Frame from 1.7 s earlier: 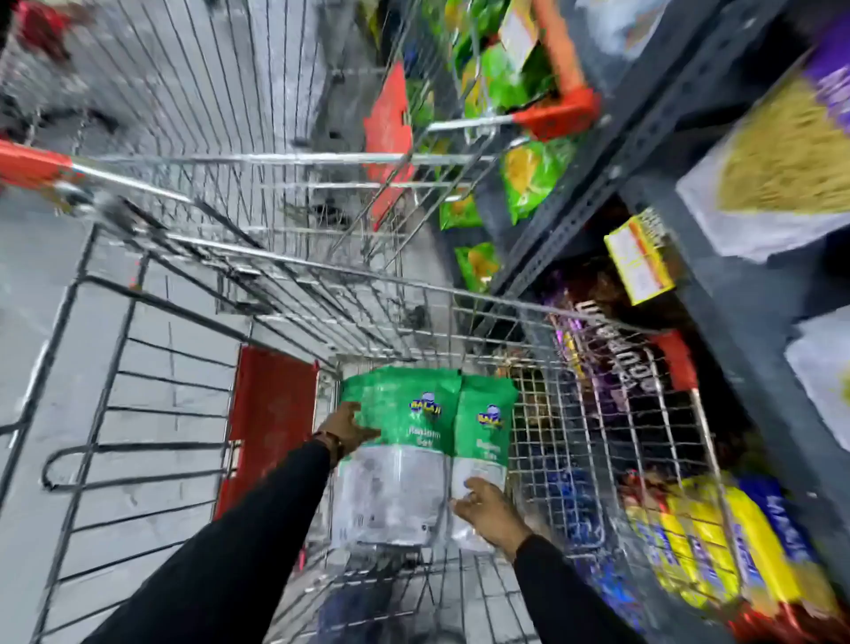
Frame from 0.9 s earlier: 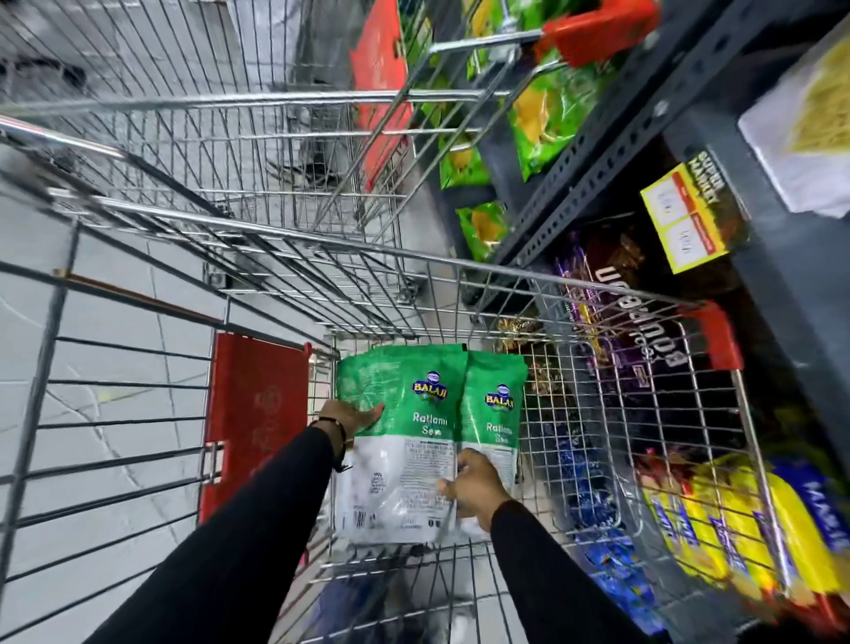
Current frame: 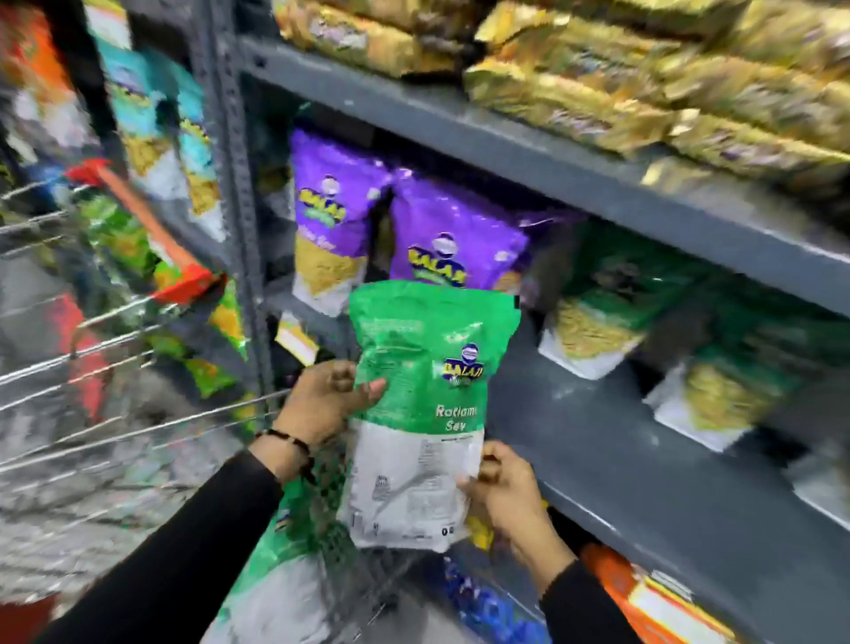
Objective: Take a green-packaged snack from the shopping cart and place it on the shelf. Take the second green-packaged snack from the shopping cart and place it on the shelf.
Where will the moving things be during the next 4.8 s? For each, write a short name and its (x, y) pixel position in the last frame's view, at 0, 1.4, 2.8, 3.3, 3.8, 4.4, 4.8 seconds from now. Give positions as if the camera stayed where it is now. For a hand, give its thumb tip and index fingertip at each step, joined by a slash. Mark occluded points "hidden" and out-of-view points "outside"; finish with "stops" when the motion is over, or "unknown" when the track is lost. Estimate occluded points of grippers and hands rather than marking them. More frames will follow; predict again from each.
green Balaji Ratlami Sev pouch: (422, 414) (628, 376) (675, 389) stops
green Balaji Ratlami Sev pouch: (276, 568) (276, 568) (276, 568) (276, 568) (271, 568) (265, 560) (244, 495)
left hand: (378, 390)/(364, 394) (619, 336)/(609, 322) (578, 348)/(565, 330) (259, 479)/(259, 477) (233, 550)/(211, 560) (234, 542)/(210, 551) (206, 475)/(169, 477)
right hand: (458, 490)/(463, 469) (578, 440)/(596, 430) (687, 469)/(704, 451) (358, 508)/(347, 504) (318, 571)/(327, 568) (298, 584)/(305, 559) (280, 542)/(282, 513)

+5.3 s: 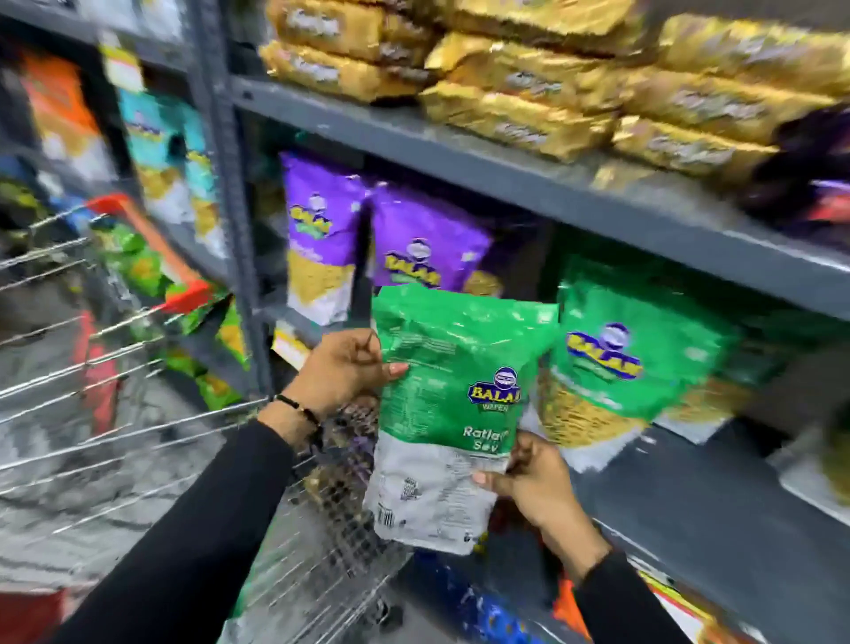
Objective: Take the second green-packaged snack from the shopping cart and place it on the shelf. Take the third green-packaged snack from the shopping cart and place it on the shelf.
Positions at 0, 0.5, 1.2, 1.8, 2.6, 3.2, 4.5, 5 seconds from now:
green Balaji Ratlami Sev pouch: (449, 416) (780, 478) (813, 474) (839, 499) (810, 475) (785, 468) stops
green Balaji Ratlami Sev pouch: (186, 637) (186, 637) (186, 637) (186, 637) (186, 637) (186, 637) (191, 625) (202, 563)
left hand: (404, 369)/(369, 363) (732, 408)/(714, 396) (792, 433)/(765, 438) outside/(849, 449) (815, 436)/(748, 390) (298, 486)/(301, 474) (180, 594)/(123, 620) (189, 531)/(187, 551)
right hand: (460, 478)/(485, 461) (771, 546)/(789, 525) (813, 525)/(843, 547) (793, 530)/(818, 512) (849, 540)/outside (415, 503)/(420, 497) outside (237, 593)/(223, 585)

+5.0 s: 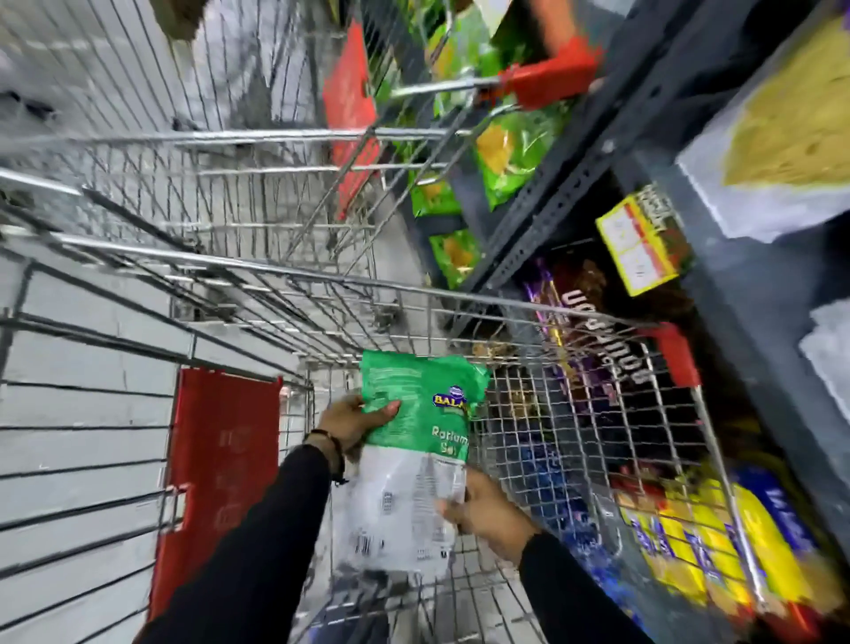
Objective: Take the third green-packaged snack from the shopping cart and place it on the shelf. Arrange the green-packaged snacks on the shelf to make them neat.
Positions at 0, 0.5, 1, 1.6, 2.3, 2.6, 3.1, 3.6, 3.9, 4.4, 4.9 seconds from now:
green Balaji Ratlami Sev pouch: (831, 365) (831, 365) (831, 365) (831, 365) (831, 365) (831, 365) (831, 365) (831, 365) (831, 365) (831, 365) outside
green Balaji Ratlami Sev pouch: (412, 459) (655, 598) hidden hidden hidden hidden hidden hidden hidden hidden hidden
left hand: (406, 410)/(388, 407) (637, 520)/(634, 457) unknown
right hand: (433, 509)/(422, 491) outside/(626, 629) outside unknown

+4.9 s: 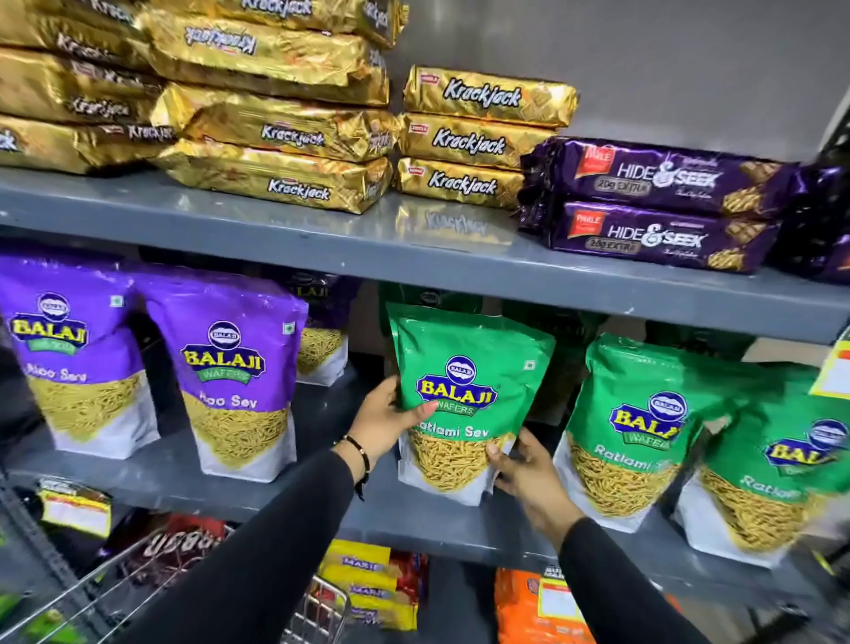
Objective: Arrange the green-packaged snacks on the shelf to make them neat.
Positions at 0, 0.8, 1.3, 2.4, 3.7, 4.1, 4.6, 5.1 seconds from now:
green Balaji Ratlami Sev pouch: (461, 402) (413, 407) stops
green Balaji Ratlami Sev pouch: (644, 432) (644, 432) (644, 432) (605, 440) (589, 435) stops
green Balaji Ratlami Sev pouch: (777, 465) (777, 465) (777, 465) (777, 465) (777, 465) (750, 457) (721, 456) (721, 458)
left hand: (434, 408)/(427, 382) (389, 413)/(382, 391) (452, 470)/(419, 459) (572, 402)/(562, 425) (749, 513)/(713, 473) (773, 458)/(707, 405) (736, 445)/(683, 404) (743, 452)/(690, 409)
right hand: (485, 448)/(487, 426) (445, 448)/(445, 429) (499, 463)/(504, 451) (609, 489)/(619, 465) (749, 521)/(774, 522) (792, 509)/(831, 481) (777, 500)/(802, 471) (771, 506)/(806, 475)

